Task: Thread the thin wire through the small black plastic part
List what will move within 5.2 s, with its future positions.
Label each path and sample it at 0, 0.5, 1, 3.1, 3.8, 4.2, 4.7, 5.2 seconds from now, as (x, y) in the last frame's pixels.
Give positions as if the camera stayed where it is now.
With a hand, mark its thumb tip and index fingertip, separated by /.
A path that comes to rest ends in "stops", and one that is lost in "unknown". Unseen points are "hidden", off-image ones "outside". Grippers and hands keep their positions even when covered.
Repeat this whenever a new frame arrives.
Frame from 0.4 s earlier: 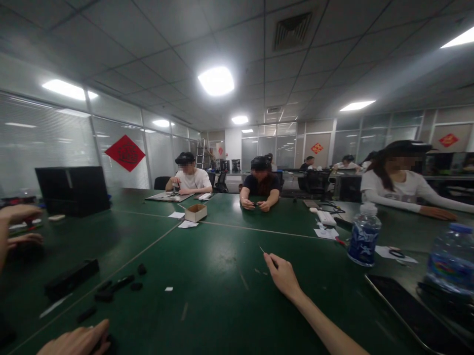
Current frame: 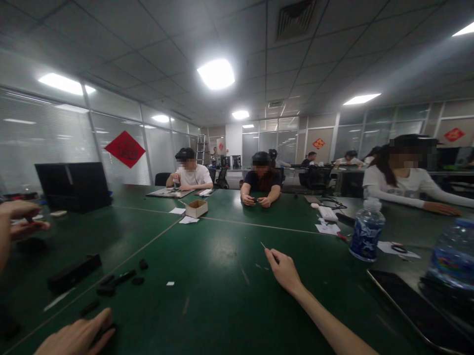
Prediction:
thin metal-tipped tool: (265, 248) (265, 247) (265, 248) (264, 248) (261, 251) (259, 251) (254, 261) (257, 261)
right hand: (267, 249)/(269, 265) (266, 249)/(269, 264) (267, 249)/(268, 264) (266, 249)/(267, 264) (262, 252)/(263, 265) (260, 252)/(262, 265) (259, 262)/(262, 268) (258, 262)/(262, 272)

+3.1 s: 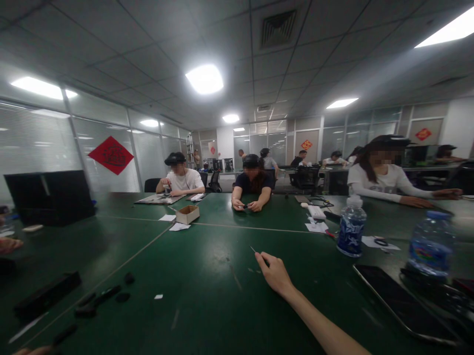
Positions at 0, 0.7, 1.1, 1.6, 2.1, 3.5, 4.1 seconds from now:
thin metal-tipped tool: (255, 252) (252, 255) (250, 256) (246, 266) stops
right hand: (257, 253)/(259, 268) (254, 256)/(255, 270) (252, 257)/(254, 269) (251, 267)/(255, 272) (250, 267)/(254, 277) stops

